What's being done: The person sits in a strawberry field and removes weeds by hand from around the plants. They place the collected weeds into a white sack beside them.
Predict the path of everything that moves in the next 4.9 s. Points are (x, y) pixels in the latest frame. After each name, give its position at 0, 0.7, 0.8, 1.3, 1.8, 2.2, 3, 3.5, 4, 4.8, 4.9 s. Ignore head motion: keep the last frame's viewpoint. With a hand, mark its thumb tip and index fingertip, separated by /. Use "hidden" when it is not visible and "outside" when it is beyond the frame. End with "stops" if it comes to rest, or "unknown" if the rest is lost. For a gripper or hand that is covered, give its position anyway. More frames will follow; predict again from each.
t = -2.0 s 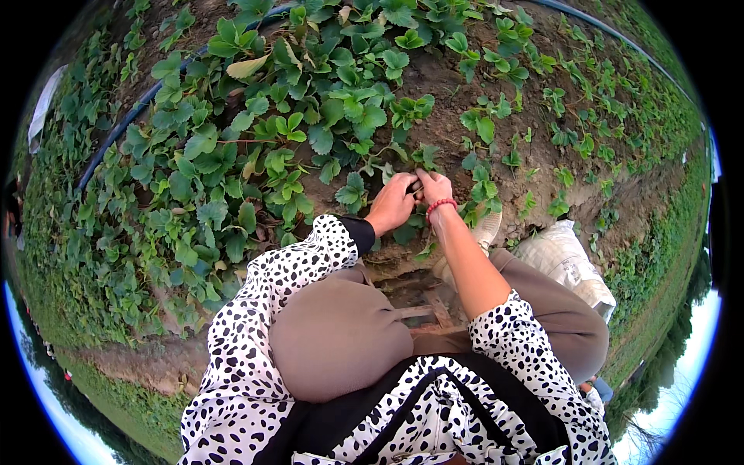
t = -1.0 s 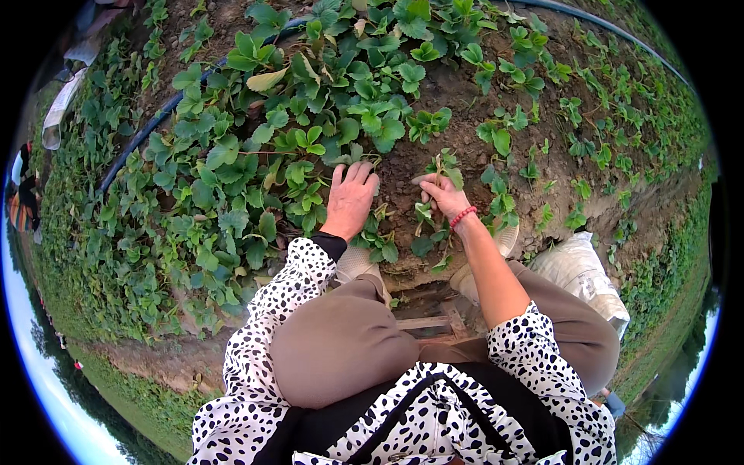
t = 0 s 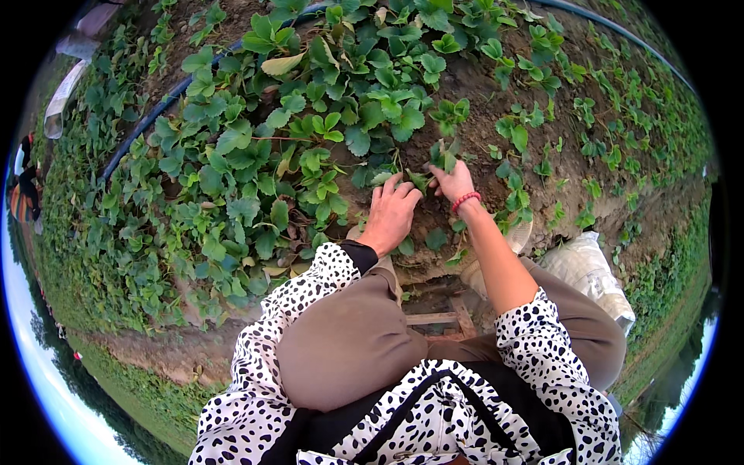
bunch of leafy green weeds: (441, 160) (418, 165) (420, 165) (435, 156) (390, 139) (432, 133) (434, 138) (420, 151) (443, 156) (420, 146) (424, 145)
left hand: (407, 206)/(420, 194) (392, 179)/(400, 155) (396, 184)/(404, 156) (402, 188)/(405, 158) (406, 194)/(411, 175) (404, 193)/(410, 170) (405, 191)/(409, 164) (390, 183)/(401, 162) (396, 160)/(405, 145) (395, 155)/(395, 142) (395, 155)/(397, 145)
right hand: (431, 165)/(432, 167) (416, 154)/(418, 149) (423, 147)/(422, 142) (429, 140)/(432, 127) (397, 155)/(396, 145) (418, 139)/(419, 129) (415, 133)/(418, 127) (411, 132)/(410, 125) (442, 149)/(437, 139) (405, 161)/(418, 154) (413, 157)/(421, 150)

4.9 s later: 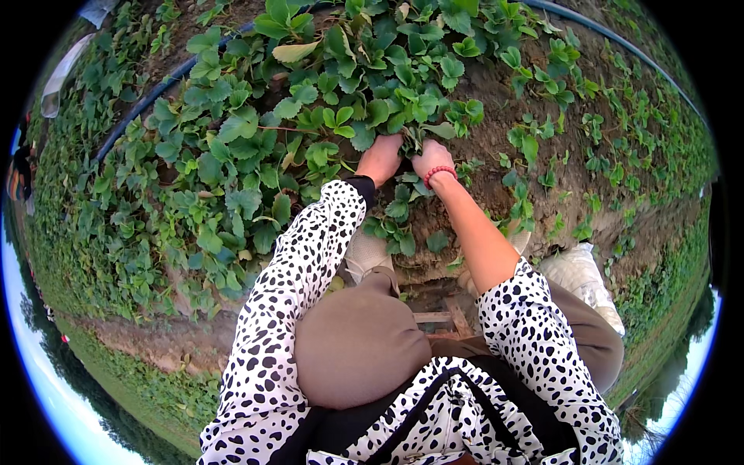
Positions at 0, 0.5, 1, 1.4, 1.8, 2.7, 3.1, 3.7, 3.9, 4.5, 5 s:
bunch of leafy green weeds: (424, 145) (426, 156) (448, 164) (442, 165) (432, 136) (444, 122) (444, 138) (450, 147) (451, 145) (432, 87) (388, 103)
left hand: (396, 154)/(397, 144) (395, 155)/(399, 148) (407, 160)/(427, 148) (382, 113)/(393, 106) (364, 112)/(378, 103) (369, 126)/(381, 111) (411, 163)/(427, 146) (392, 123)/(386, 108) (394, 127)/(392, 111) (405, 151)/(417, 121) (403, 167)/(412, 138)
right hand: (413, 157)/(421, 150) (420, 158)/(421, 150) (444, 153)/(443, 152) (434, 158)/(437, 153) (427, 123)/(427, 127) (437, 112)/(437, 110) (430, 128)/(435, 128) (443, 136)/(447, 134) (444, 136)/(449, 135) (434, 107)/(435, 98) (390, 112)/(383, 99)

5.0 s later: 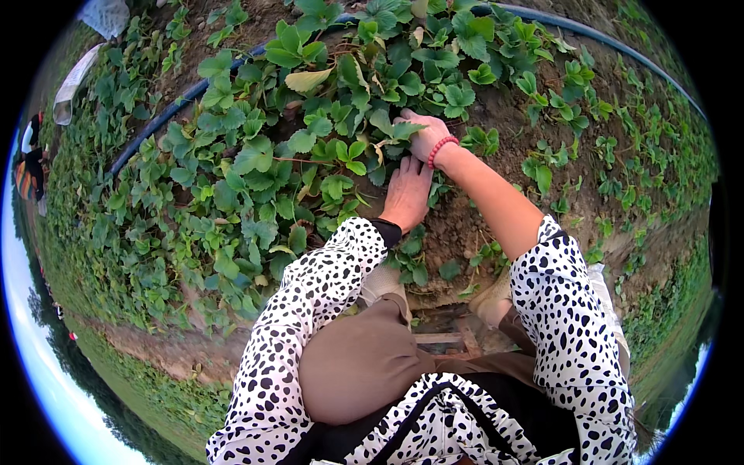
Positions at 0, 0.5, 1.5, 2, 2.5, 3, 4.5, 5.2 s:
bunch of leafy green weeds: (401, 130) (452, 103) (406, 133) (395, 150) (465, 92) (499, 162) (639, 316) (585, 357)
left hand: (416, 195)/(425, 167) (419, 191)/(430, 163) (364, 141)/(368, 130) (362, 143)/(367, 136) (370, 158)/(377, 142) (405, 150)/(405, 139) (613, 311)/(607, 288) (553, 239)/(562, 220)
right hand: (403, 139)/(396, 126) (435, 117)/(440, 116) (404, 137)/(401, 132) (406, 144)/(395, 140) (447, 98)/(447, 97) (476, 156)/(480, 146) (628, 341)/(632, 308) (588, 361)/(604, 359)

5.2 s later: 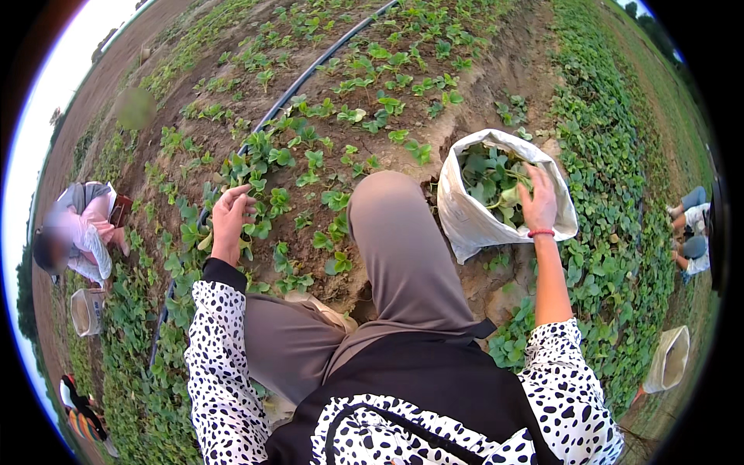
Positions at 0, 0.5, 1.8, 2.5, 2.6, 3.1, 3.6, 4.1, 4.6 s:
bunch of leafy green weeds: (507, 192) (490, 174) hidden hidden hidden hidden hidden hidden hidden
left hand: (244, 194)/(250, 186) (241, 200)/(246, 192) (223, 235)/(228, 225) (268, 218)/(266, 212) (270, 216)/(266, 209) (275, 219)/(275, 211) (285, 224)/(286, 208) (280, 226)/(282, 210) (267, 216)/(266, 214)
right hand: (517, 189)/(524, 167) (497, 183)/(499, 166) (279, 156)/(276, 156) (284, 211)/(293, 206) (287, 211)/(294, 207) (293, 178)/(294, 179) (292, 193)/(293, 194) (290, 200)/(289, 200) (290, 204)/(295, 203)

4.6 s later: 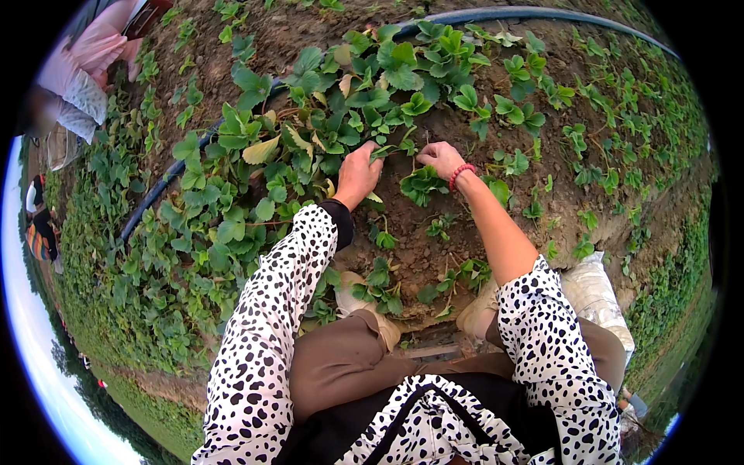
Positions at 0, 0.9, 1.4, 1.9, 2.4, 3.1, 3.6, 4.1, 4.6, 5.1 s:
bunch of leafy green weeds: hidden (461, 71) (463, 114) (446, 112) (425, 130) (427, 133) (408, 130) (417, 133) (436, 167) (460, 151)
left hand: (380, 158)/(378, 150) (389, 154)/(380, 142) (368, 127)/(375, 109) (372, 127)/(380, 102) (356, 142)/(363, 125) (369, 141)/(366, 130) (387, 136)/(384, 132) (406, 121)/(401, 117) (408, 115)/(405, 108) (380, 154)/(406, 131)
right hand: (418, 155)/(421, 154) (443, 90)/(445, 99) (438, 131)/(431, 131) (389, 127)/(398, 135) (404, 132)/(403, 137) (410, 139)/(409, 142) (400, 136)/(397, 137) (401, 133)/(400, 138) (436, 161)/(437, 163) (456, 149)/(451, 150)

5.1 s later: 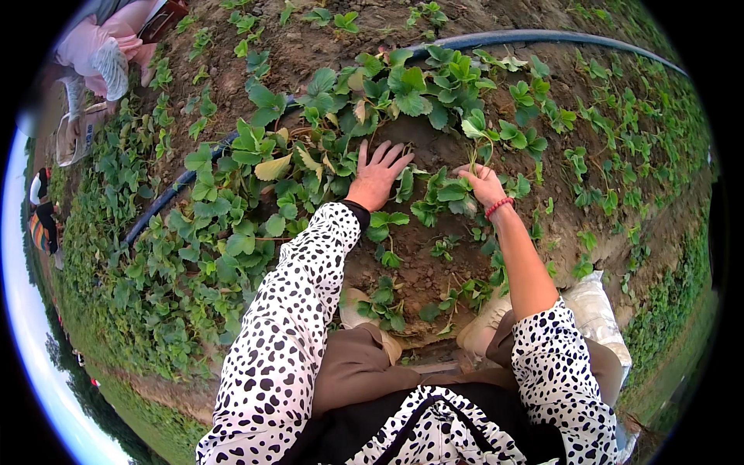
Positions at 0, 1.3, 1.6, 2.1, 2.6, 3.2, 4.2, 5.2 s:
bunch of leafy green weeds: (463, 174) (415, 129) (454, 139) (438, 131) (421, 109) (418, 122) (424, 127) (437, 141)
left hand: (386, 176)/(412, 154) (373, 126)/(376, 122) (389, 122)/(381, 108) (374, 96)/(380, 92) (376, 103)/(382, 98) (382, 113)/(384, 99) (374, 129)/(377, 125) (391, 145)/(395, 132)
right hand: (459, 172)/(454, 173) (418, 123)/(420, 124) (442, 131)/(444, 129) (423, 123)/(424, 123) (425, 105)/(426, 104) (408, 109)/(404, 110) (418, 113)/(418, 116) (434, 134)/(432, 135)

